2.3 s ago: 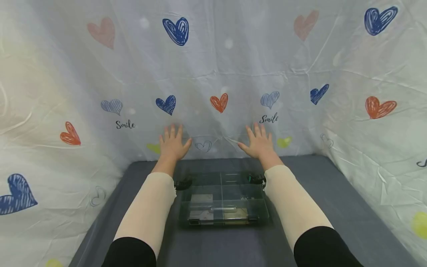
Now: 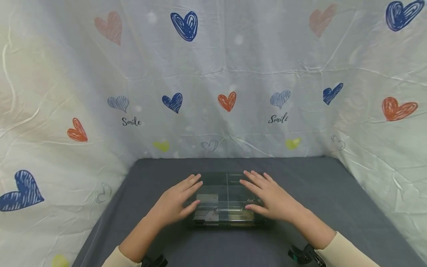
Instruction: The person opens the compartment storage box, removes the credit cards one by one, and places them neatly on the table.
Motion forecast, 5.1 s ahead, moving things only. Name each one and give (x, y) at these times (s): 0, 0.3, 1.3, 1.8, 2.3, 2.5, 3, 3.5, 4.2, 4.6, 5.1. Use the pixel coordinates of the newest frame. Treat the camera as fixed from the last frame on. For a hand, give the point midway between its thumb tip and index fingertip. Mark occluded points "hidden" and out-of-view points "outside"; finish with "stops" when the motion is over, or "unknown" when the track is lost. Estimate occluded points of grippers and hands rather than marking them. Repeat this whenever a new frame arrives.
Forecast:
left hand: (199, 194) (198, 207) (194, 227) (196, 224) (197, 224) (198, 223) (197, 223) (198, 218) (191, 211) stops
right hand: (241, 195) (246, 208) (263, 228) (261, 225) (262, 227) (263, 227) (260, 228) (259, 219) (265, 215) stops

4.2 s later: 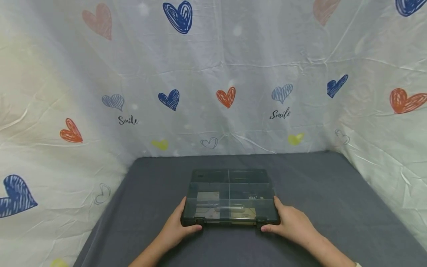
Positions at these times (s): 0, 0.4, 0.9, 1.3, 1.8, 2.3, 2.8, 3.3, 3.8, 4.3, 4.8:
left hand: (192, 211) (192, 211) (191, 211) (191, 212) (190, 215) (187, 202) (186, 188) (184, 176) (185, 167) (187, 168) (190, 175)
right hand: (267, 214) (267, 214) (267, 213) (270, 215) (272, 221) (274, 213) (273, 187) (273, 180) (271, 164) (270, 162) (265, 169)

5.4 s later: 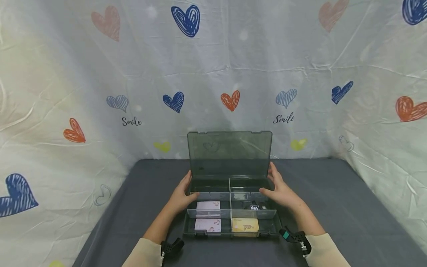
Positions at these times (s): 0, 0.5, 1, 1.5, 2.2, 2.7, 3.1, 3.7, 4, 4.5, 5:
left hand: (193, 182) (194, 183) (195, 183) (196, 183) (196, 184) (196, 185) (196, 185) (196, 183) (193, 182) (188, 210) (191, 216)
right hand: (265, 175) (265, 175) (264, 174) (263, 175) (261, 178) (259, 180) (259, 180) (262, 177) (268, 173) (263, 184) (258, 197)

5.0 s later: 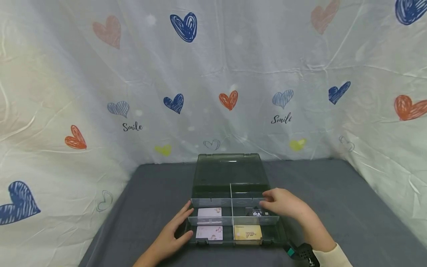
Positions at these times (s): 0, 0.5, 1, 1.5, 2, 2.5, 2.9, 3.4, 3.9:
black VIP card: (258, 212) (249, 213) (249, 213) (245, 213) (244, 211) (242, 208) (243, 208) (246, 200) (255, 193)
right hand: (259, 200) (250, 200) (256, 208) (255, 214) (251, 205) (243, 202) (244, 202) (254, 192) (264, 185)

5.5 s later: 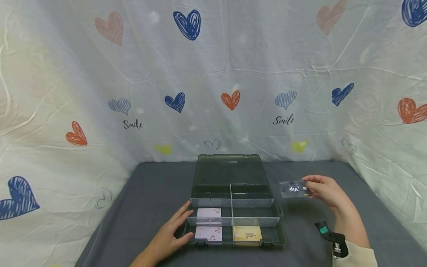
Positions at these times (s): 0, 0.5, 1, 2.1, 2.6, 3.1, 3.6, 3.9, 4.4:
black VIP card: (294, 189) (297, 198) (294, 202) stops
right hand: (303, 183) (305, 192) (302, 197) (299, 199) (296, 192) (286, 187) (276, 190) (268, 196) (253, 212)

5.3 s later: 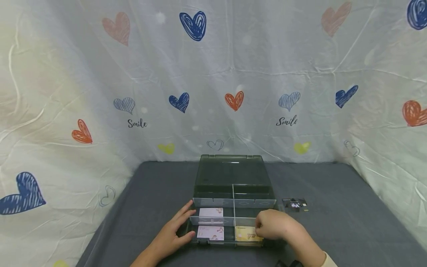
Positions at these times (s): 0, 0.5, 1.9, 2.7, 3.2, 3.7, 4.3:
yellow card: (249, 234) (249, 234) (248, 232) (249, 228) (254, 218) (262, 211) (280, 198)
right hand: (260, 234) (259, 237) (253, 229) (254, 220) (263, 210) (272, 202) (290, 190)

